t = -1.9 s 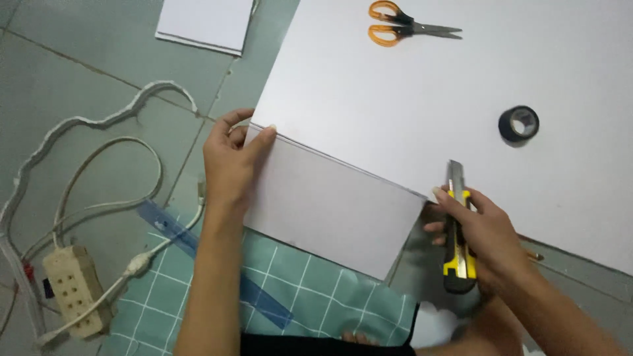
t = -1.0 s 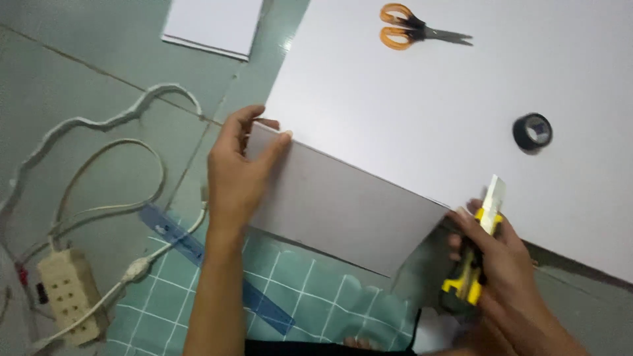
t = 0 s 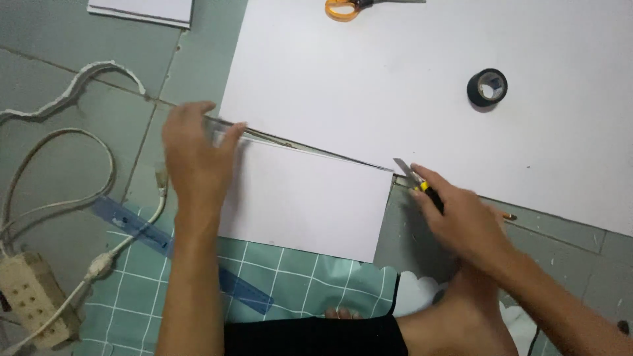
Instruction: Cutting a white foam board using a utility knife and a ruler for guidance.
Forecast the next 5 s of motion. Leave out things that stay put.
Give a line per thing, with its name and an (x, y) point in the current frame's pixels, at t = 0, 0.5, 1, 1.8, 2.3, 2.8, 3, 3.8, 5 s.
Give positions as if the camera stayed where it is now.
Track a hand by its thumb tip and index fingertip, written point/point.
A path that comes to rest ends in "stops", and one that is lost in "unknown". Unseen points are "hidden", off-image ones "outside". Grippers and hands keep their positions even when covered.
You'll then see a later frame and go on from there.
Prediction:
yellow and black utility knife: (432, 196) (422, 182) (415, 182) (411, 180) (415, 180) (413, 178) (410, 177) (410, 176) (413, 231)
left hand: (243, 128)/(214, 106) (369, 214)/(333, 143) (369, 212)/(333, 142) (367, 212)/(333, 142) (368, 212)/(333, 142) (366, 212)/(332, 140) (370, 210)/(334, 141) (369, 209)/(333, 139) (374, 210)/(338, 139)
right hand: (420, 197)/(415, 166) (416, 186)/(399, 166) (415, 184)/(395, 166) (418, 184)/(394, 167) (428, 184)/(402, 167) (434, 185)/(419, 175) (433, 182)/(413, 170) (427, 180)/(426, 184) (399, 206)/(407, 187)

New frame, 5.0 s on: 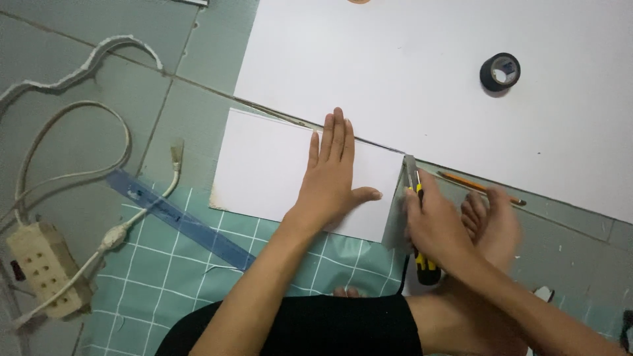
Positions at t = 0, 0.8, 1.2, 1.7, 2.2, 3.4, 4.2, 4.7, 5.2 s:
small rectangular white foam board piece: (306, 176) (306, 176) (306, 176) (306, 176) (303, 179) (232, 186) (252, 347) outside outside
yellow and black utility knife: (420, 218) (413, 215) (412, 215) (400, 219) (425, 210) (421, 193) (453, 208) (492, 282) (547, 281)
left hand: (381, 196)/(346, 121) (380, 196)/(346, 122) (381, 194)/(346, 121) (373, 192)/(341, 118) (293, 132)/(237, 96) (93, 121)/(95, 129) (73, 267)/(93, 218) outside outside
right hand: (408, 192)/(415, 172) (407, 190)/(416, 170) (401, 188)/(417, 162) (389, 192)/(404, 170) (422, 177)/(433, 172) (419, 163)/(436, 165) (421, 196)/(430, 155) (463, 285)/(468, 230) (527, 295)/(522, 226)

